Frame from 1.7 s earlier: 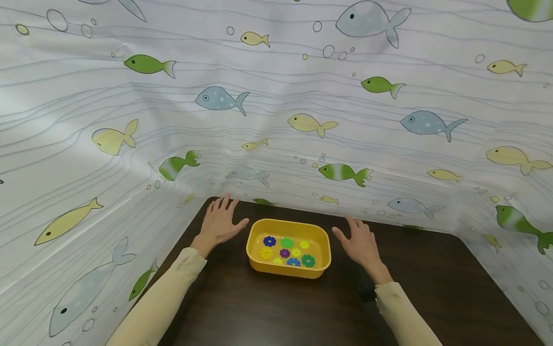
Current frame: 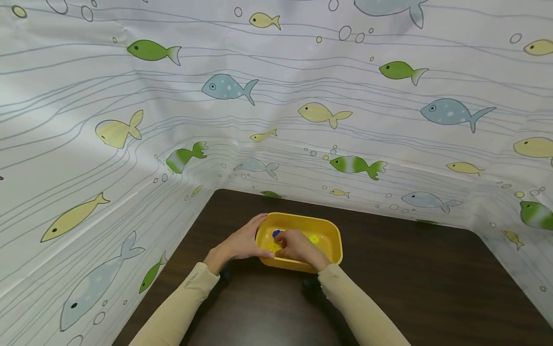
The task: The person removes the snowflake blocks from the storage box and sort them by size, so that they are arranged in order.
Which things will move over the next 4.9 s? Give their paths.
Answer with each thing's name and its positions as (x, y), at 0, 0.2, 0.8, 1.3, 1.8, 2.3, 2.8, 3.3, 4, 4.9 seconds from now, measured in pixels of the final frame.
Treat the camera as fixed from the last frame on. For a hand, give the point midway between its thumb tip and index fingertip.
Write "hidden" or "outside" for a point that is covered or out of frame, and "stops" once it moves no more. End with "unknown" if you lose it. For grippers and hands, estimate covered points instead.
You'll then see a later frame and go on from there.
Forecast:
large yellow snowflake block: (274, 247) (274, 247) (273, 246) (277, 248) (284, 244) (307, 240) (334, 243) (353, 244) (350, 253) (347, 255)
right hand: (269, 251) (269, 250) (269, 250) (270, 253) (275, 248) (298, 244) (326, 247) (347, 248) (343, 255) (341, 256)

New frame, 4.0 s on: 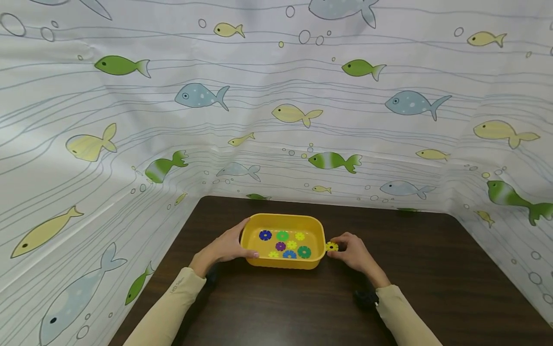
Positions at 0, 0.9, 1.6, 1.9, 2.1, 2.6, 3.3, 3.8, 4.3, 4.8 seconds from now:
dark green snowflake block: (304, 252) (304, 252) (304, 252) (304, 252) (304, 252) (302, 251) (301, 250) (298, 246) (296, 240) (298, 236)
right hand: (326, 250) (324, 251) (321, 235) (308, 237) (301, 242) (299, 256) (298, 255) (291, 254) (290, 248) (291, 240)

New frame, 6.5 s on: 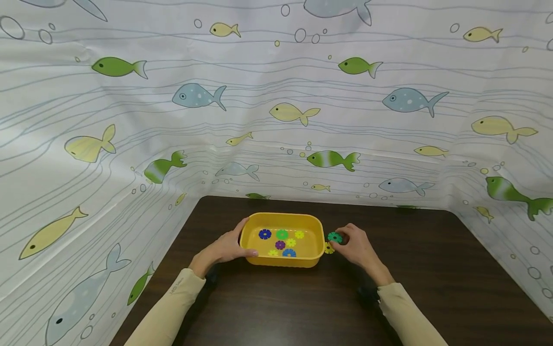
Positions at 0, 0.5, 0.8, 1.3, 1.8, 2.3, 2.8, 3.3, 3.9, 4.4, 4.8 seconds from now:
dark green snowflake block: (334, 237) (341, 244) stops
right hand: (330, 241) (337, 248) (338, 250) (338, 250) (339, 244) (320, 239) (293, 245) (285, 253) stops

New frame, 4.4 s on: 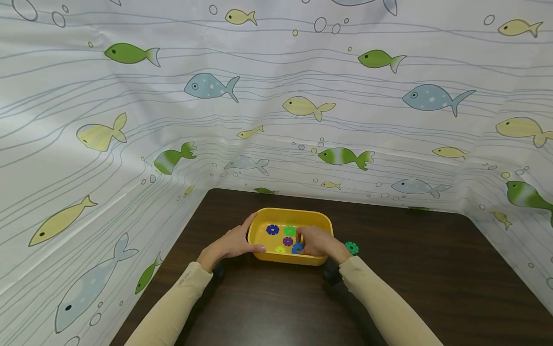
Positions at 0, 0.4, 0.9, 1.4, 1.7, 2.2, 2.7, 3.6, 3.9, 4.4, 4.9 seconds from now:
light blue snowflake block: (297, 248) (298, 249) (297, 250) (297, 250) (295, 246) (300, 241) (311, 238) (350, 238) (359, 242) (366, 248) (367, 249)
right hand: (294, 251) (295, 253) (294, 254) (293, 253) (291, 250) (294, 245) (306, 242) (346, 242) (356, 245) (363, 252) (364, 252)

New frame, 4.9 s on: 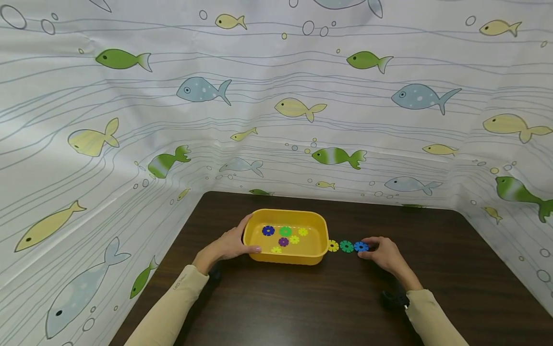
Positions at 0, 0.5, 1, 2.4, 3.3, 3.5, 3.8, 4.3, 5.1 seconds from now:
right hand: (358, 250) (358, 250) (358, 250) (294, 228) (277, 237) stops

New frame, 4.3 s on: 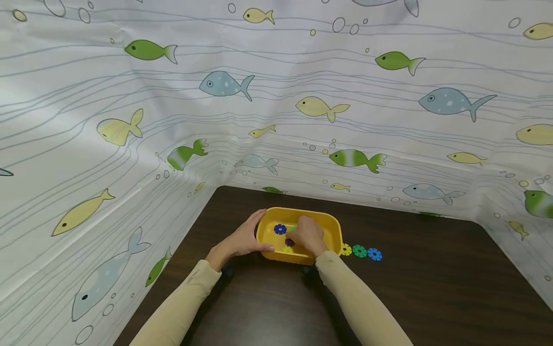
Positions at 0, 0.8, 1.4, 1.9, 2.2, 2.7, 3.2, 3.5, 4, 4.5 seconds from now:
light green snowflake block: (293, 229) (295, 231) (303, 228) (322, 230) (343, 230) (382, 236) (393, 248) (391, 254) stops
right hand: (287, 237) (289, 237) (296, 233) (317, 234) (338, 234) (377, 237) (389, 251) (388, 255) stops

